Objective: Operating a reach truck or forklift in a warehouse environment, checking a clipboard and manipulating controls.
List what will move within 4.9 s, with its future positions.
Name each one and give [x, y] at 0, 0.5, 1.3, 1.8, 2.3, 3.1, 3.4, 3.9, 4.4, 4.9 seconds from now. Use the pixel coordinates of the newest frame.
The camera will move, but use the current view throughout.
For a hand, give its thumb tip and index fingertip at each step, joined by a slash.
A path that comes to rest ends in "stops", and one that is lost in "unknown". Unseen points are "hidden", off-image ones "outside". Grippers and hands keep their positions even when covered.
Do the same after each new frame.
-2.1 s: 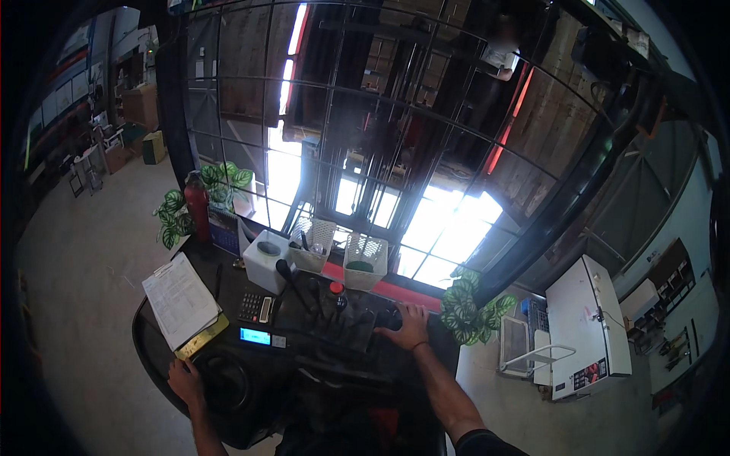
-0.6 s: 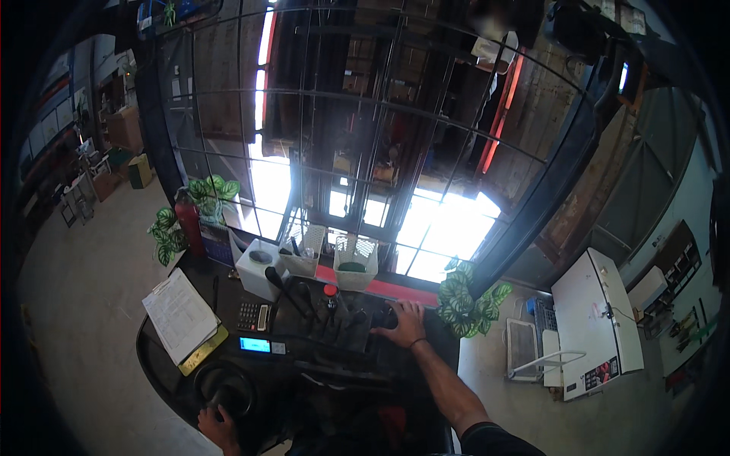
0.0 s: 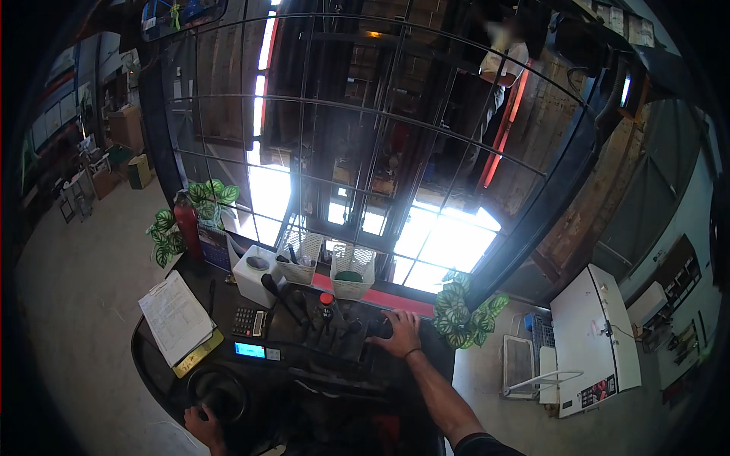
black travel control handle: [381, 328] [382, 318] [383, 326] [386, 322] [392, 327] [397, 328] [400, 322] [405, 325] [403, 317] [400, 326]
left hand: [202, 405]/[199, 412] [191, 389]/[189, 396] [211, 404]/[203, 400] [274, 313]/[247, 286] [307, 301]/[292, 275] [322, 332]/[317, 288] [331, 324]/[315, 311] [338, 322]/[319, 314] [334, 311]/[322, 300] [335, 281]/[313, 278]
right hand: [367, 341]/[384, 312] [369, 331]/[386, 303] [367, 340]/[384, 309] [371, 335]/[389, 306] [377, 340]/[395, 309] [381, 344]/[400, 307] [387, 337]/[404, 302] [393, 340]/[410, 304] [391, 337]/[406, 300] [390, 340]/[402, 308]

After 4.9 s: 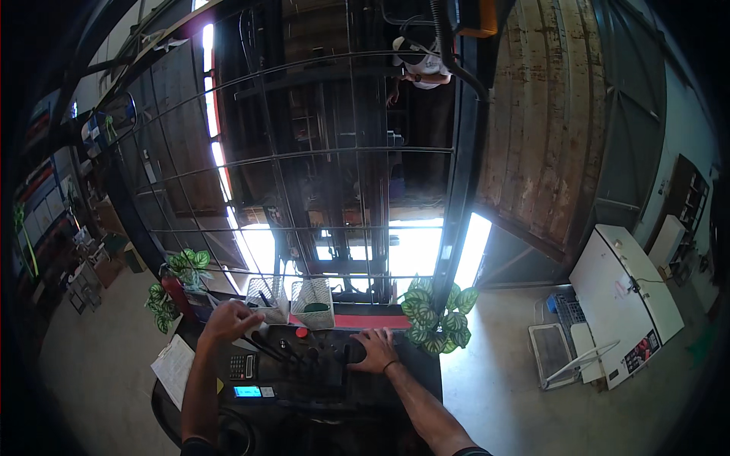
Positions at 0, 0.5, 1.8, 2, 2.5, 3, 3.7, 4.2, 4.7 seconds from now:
black travel control handle: [356, 351] [356, 338] [349, 332] [349, 332] [351, 334] [348, 343] [350, 341] [348, 327] hidden
left hand: [262, 322]/[252, 322] [267, 317]/[253, 311] [260, 314]/[248, 303] [261, 315]/[249, 303] [263, 322]/[251, 313] [263, 325]/[250, 317] [262, 332]/[256, 322] [257, 321]/[256, 314] [240, 335]/[228, 313]
right hand: [347, 366]/[356, 333] [347, 337]/[359, 327] [338, 331]/[355, 332] [334, 334]/[353, 329] [337, 338]/[354, 328] [334, 349]/[350, 331] [335, 346]/[351, 331] [335, 334]/[349, 320] [307, 361]/[306, 346]

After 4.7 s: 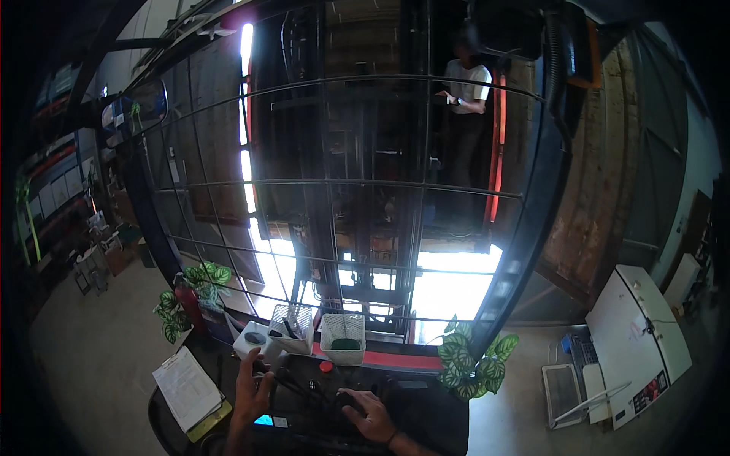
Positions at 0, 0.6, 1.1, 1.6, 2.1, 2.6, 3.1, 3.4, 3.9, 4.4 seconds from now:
long black control lever: [258, 365] [259, 365] [256, 361] [207, 375] [207, 375] [207, 375] [207, 375] [207, 375] [207, 375] hidden
short black control lever: [344, 399] [345, 407] [340, 407] [345, 413] [326, 428] outside hidden hidden hidden hidden
left hand: [271, 375]/[259, 350] [279, 383]/[252, 352] [280, 383]/[250, 350] [275, 396]/[247, 363] outside/[183, 455] outside unknown
right hand: [347, 407]/[346, 390] [340, 416]/[340, 400] [337, 418]/[337, 401] [344, 423]/[343, 401] [323, 442]/[324, 416] outside unknown

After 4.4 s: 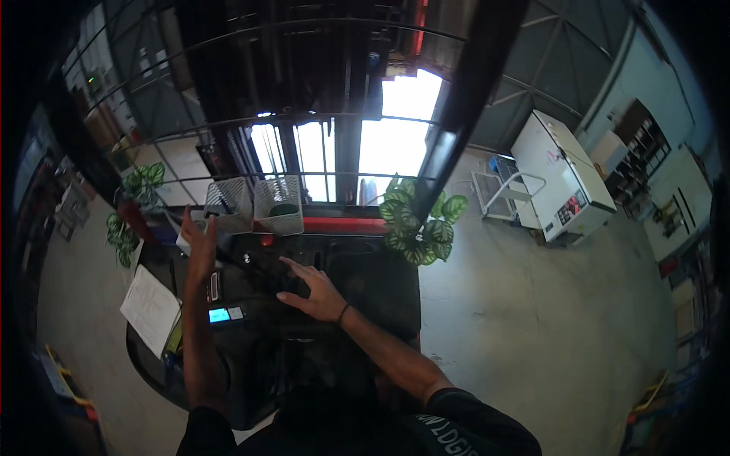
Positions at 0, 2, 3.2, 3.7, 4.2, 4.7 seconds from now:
short black control lever: [291, 284] outside outside stops
left hand: [211, 218]/[185, 210] outside unknown
right hand: [283, 302]/[286, 259] outside outside outside stops

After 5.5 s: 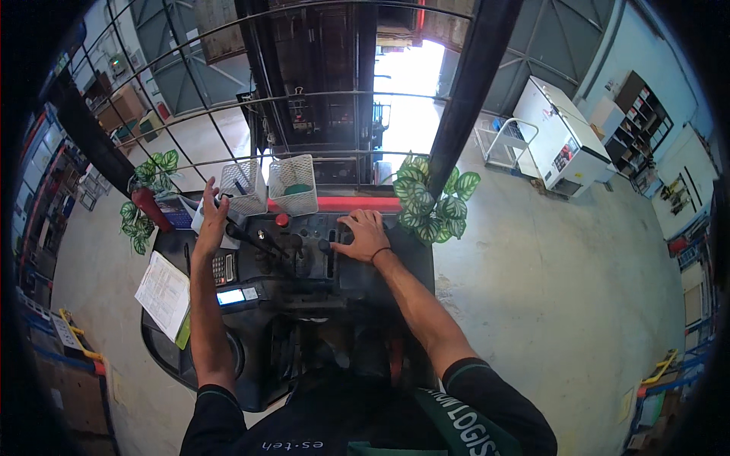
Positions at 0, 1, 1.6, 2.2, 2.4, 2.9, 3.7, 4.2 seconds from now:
long black control lever: [218, 206] [213, 223] [201, 232] stops
black travel control handle: [344, 236] [337, 241] [337, 241] [337, 241] [332, 250] [355, 244] stops
short black control lever: [323, 244] [323, 244] [284, 266] [294, 249] stops
left hand: [225, 197]/[213, 179] [241, 224]/[209, 196] [198, 314]/[185, 308] [181, 334]/[183, 339] [229, 345]/[230, 355] [235, 366]/[232, 377] [183, 329]/[183, 340] [182, 324]/[181, 334]
right hand: [331, 247]/[341, 220] [309, 239]/[314, 227] [275, 285]/[280, 261] [309, 253]/[309, 236] [315, 252]/[318, 237] [319, 263]/[337, 233] [326, 252]/[336, 226] [316, 249]/[339, 211]

